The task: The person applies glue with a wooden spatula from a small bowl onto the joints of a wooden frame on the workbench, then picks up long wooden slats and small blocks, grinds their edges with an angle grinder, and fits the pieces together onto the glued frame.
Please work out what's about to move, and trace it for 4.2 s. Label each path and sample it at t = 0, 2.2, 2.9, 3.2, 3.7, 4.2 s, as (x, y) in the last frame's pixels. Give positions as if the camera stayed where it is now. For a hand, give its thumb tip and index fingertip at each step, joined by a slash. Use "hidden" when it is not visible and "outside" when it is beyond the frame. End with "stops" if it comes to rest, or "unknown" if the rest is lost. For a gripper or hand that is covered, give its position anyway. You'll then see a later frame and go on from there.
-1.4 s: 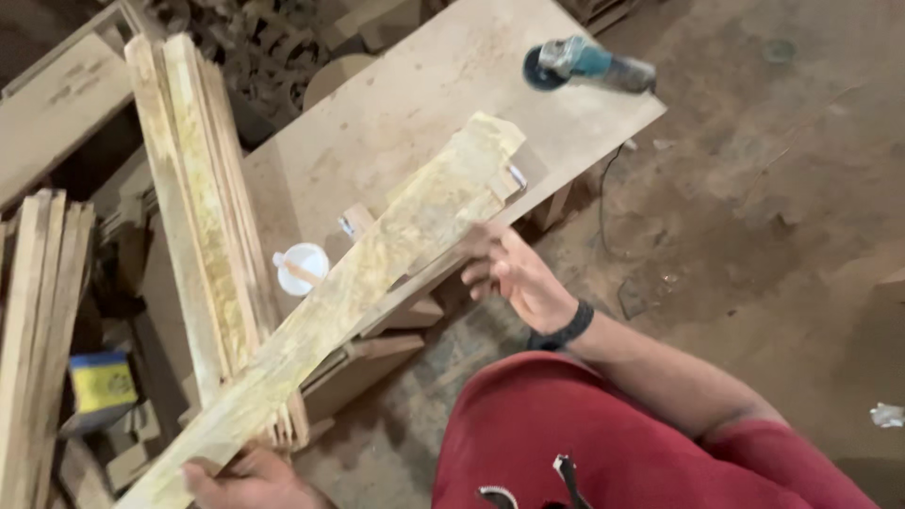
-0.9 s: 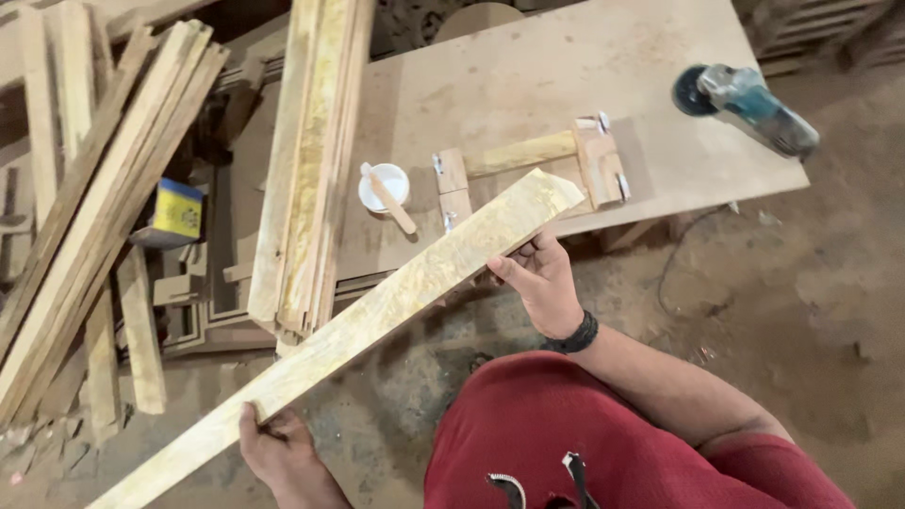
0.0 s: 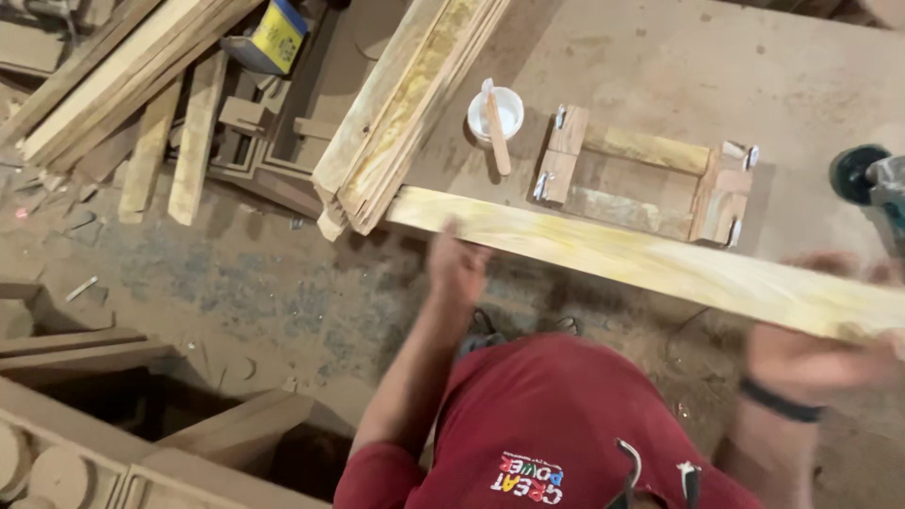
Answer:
long golden-brown wooden slat: (686, 270) (660, 120) (672, 86) (679, 62) (677, 71) (686, 117)
left hand: (451, 218)/(471, 211) (577, 208)/(562, 167) (554, 241)/(546, 193) (561, 220)/(550, 168) (551, 203)/(550, 164) (554, 210)/(557, 162)

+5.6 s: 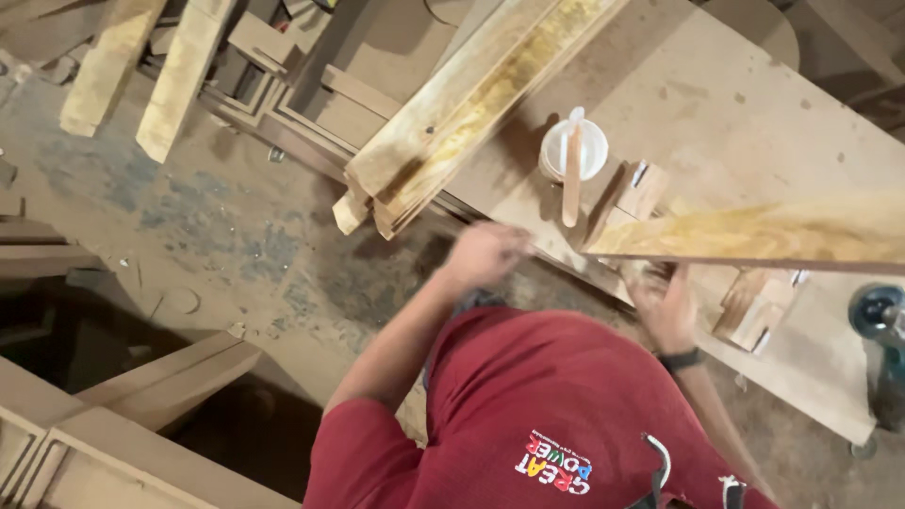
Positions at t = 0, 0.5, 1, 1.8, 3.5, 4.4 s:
long pale wooden slat with a knot: (441, 82) (511, 23) (456, 241) (422, 398) (552, 499) (548, 484)
left hand: (521, 250)/(528, 241) (447, 133)/(419, 103) (424, 379)/(395, 358) (477, 432)/(441, 363) (333, 383)/(349, 362) (371, 401)/(385, 392)
right hand: (632, 278)/(656, 258) (589, 311)/(592, 304) (536, 309)/(526, 292) (455, 395)/(457, 363) outside/(607, 504) (605, 478)/(609, 458)

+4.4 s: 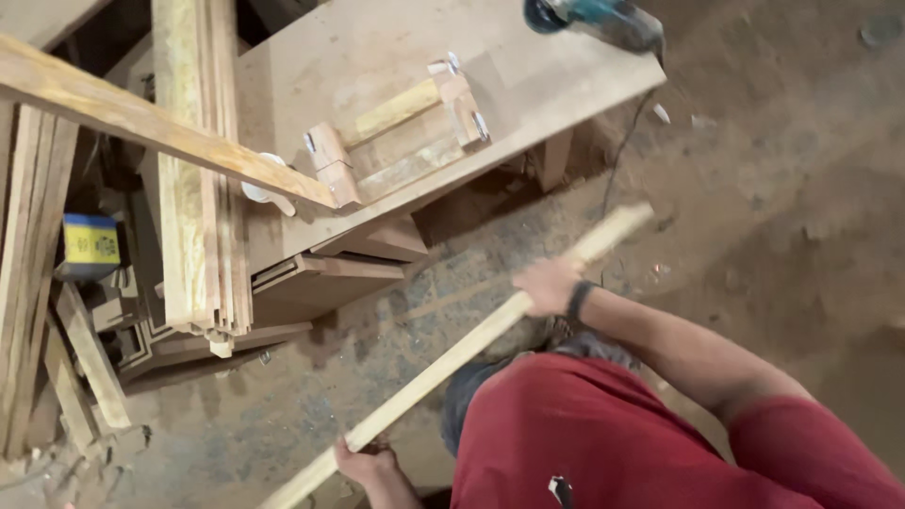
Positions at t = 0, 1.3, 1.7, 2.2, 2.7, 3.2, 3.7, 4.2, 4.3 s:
long pale wooden slat with a knot: (455, 359) (471, 252) (508, 221) (517, 263) (532, 268) stops
teal angle grinder: (597, 17) (597, 17) (597, 17) (579, 23) (626, 49) (607, 46) (589, 53) (583, 44) (583, 45)
left hand: (333, 432)/(348, 419) (480, 272)/(473, 262) (512, 250)/(501, 248) (522, 233)/(519, 260) (533, 236)/(528, 265) stops
right hand: (527, 311)/(521, 295) (550, 147)/(567, 101) (573, 86)/(579, 51) (579, 48)/outside (617, 65)/(618, 17) (608, 66)/(605, 16) (593, 71)/(579, 27) (589, 65)/(572, 18) (588, 66)/(572, 19)

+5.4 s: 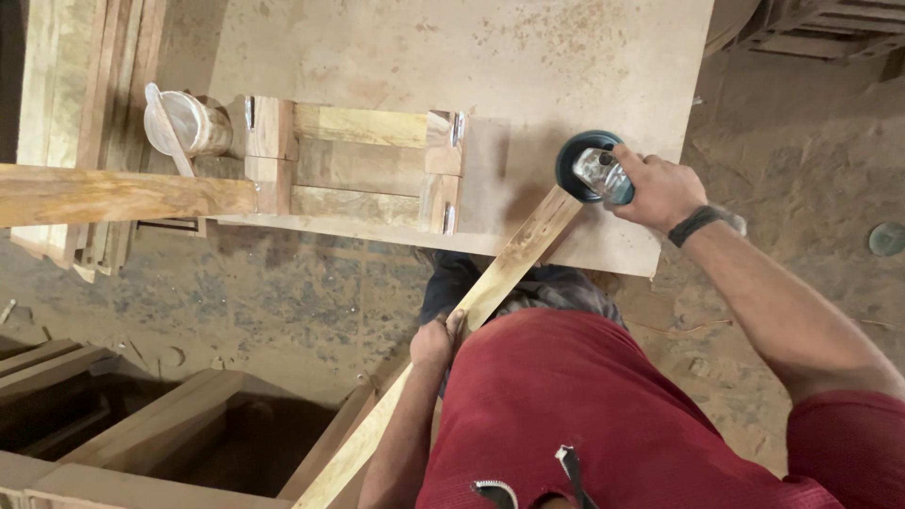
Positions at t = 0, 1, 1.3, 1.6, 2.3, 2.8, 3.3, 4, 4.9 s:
long pale wooden slat with a knot: (441, 336) (443, 335) (443, 336) (443, 335) (442, 332) (429, 350) (423, 343) (245, 457) (403, 386)
teal angle grinder: (615, 181) (624, 178) (608, 178) (608, 178) (607, 179) (624, 163) (631, 158) (621, 182) (621, 182)
left hand: (462, 309)/(448, 318) (460, 309)/(449, 318) (459, 309)/(448, 315) (459, 310)/(448, 314) (458, 306)/(448, 313) (439, 323)/(430, 341) (419, 326)/(404, 345) outside (323, 454)/(327, 433)
right hand: (609, 208)/(618, 149) (621, 206)/(630, 145) (611, 207)/(611, 145) (609, 207)/(612, 146) (610, 209)/(613, 145) (613, 196)/(646, 134) (608, 181)/(652, 125) (546, 254)/(549, 233) (478, 314)/(468, 293)

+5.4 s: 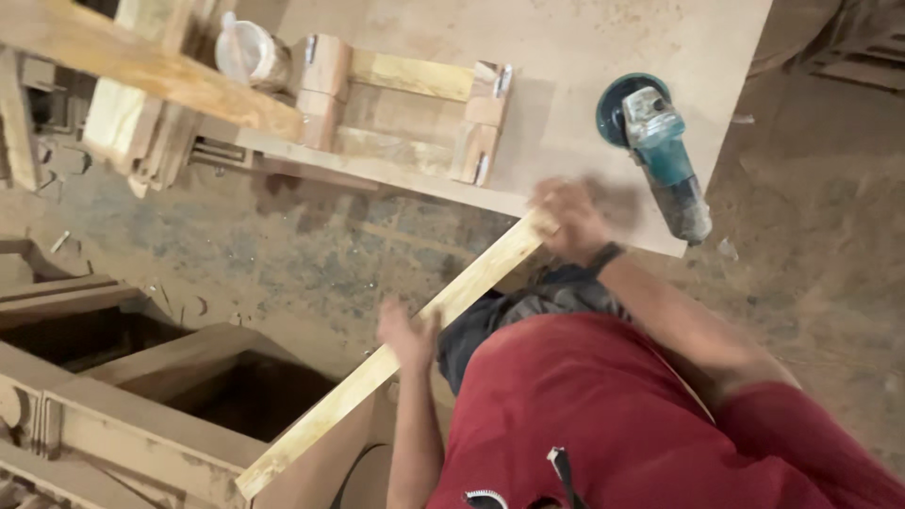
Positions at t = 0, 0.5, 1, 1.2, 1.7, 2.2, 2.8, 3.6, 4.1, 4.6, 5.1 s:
long pale wooden slat with a knot: (413, 336) (426, 326) (421, 330) (421, 332) (420, 333) (421, 331) (420, 331) (419, 333) (420, 332) (426, 315) (472, 273)
teal angle grinder: (660, 153) (659, 152) (654, 186) (632, 185) (623, 190) (628, 193) (619, 187) (638, 193) (630, 193) (671, 150) (687, 152)
left hand: (435, 309)/(392, 292) (492, 294)/(458, 266) (494, 291)/(461, 264) (494, 293)/(461, 266) (493, 296)/(461, 267) (494, 295)/(460, 265) (494, 296)/(460, 266) (495, 293)/(461, 264) (494, 297)/(459, 262) (446, 316)/(459, 276) (476, 296)/(495, 239)
right hand: (534, 223)/(529, 194) (630, 175)/(679, 125) (624, 213)/(674, 168) (617, 215)/(650, 157) (619, 220)/(637, 161) (628, 220)/(642, 163) (622, 214)/(632, 159) (641, 219)/(648, 162) (636, 218)/(645, 160) (646, 171)/(698, 121) (532, 273)/(525, 229)

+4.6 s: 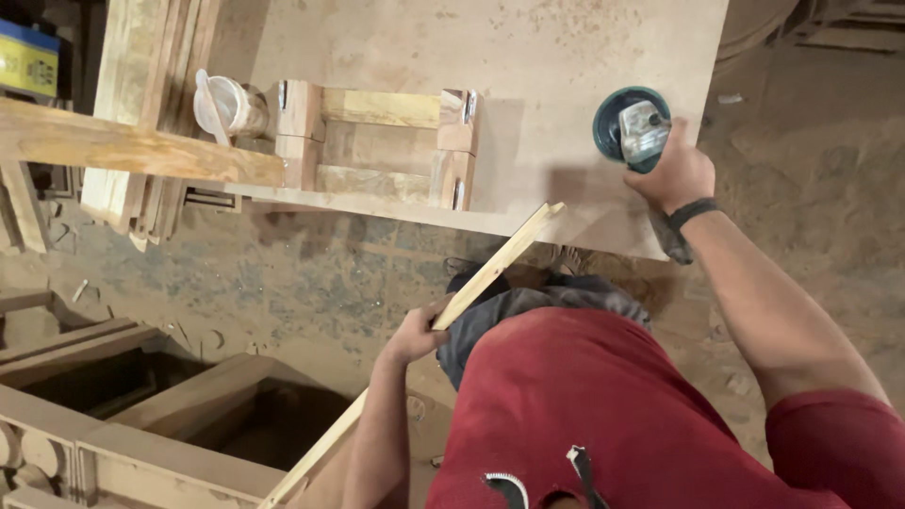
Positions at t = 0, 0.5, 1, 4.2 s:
long pale wooden slat with a knot: (424, 336) (459, 297) (512, 240) (430, 161)
left hand: (444, 336)/(453, 295) (460, 325)/(475, 265) (465, 306)/(479, 244) (490, 212)/(489, 163)
right hand: (624, 175)/(670, 121) (520, 288)/(509, 246) (451, 276)/(452, 248) (503, 209)/(484, 64)

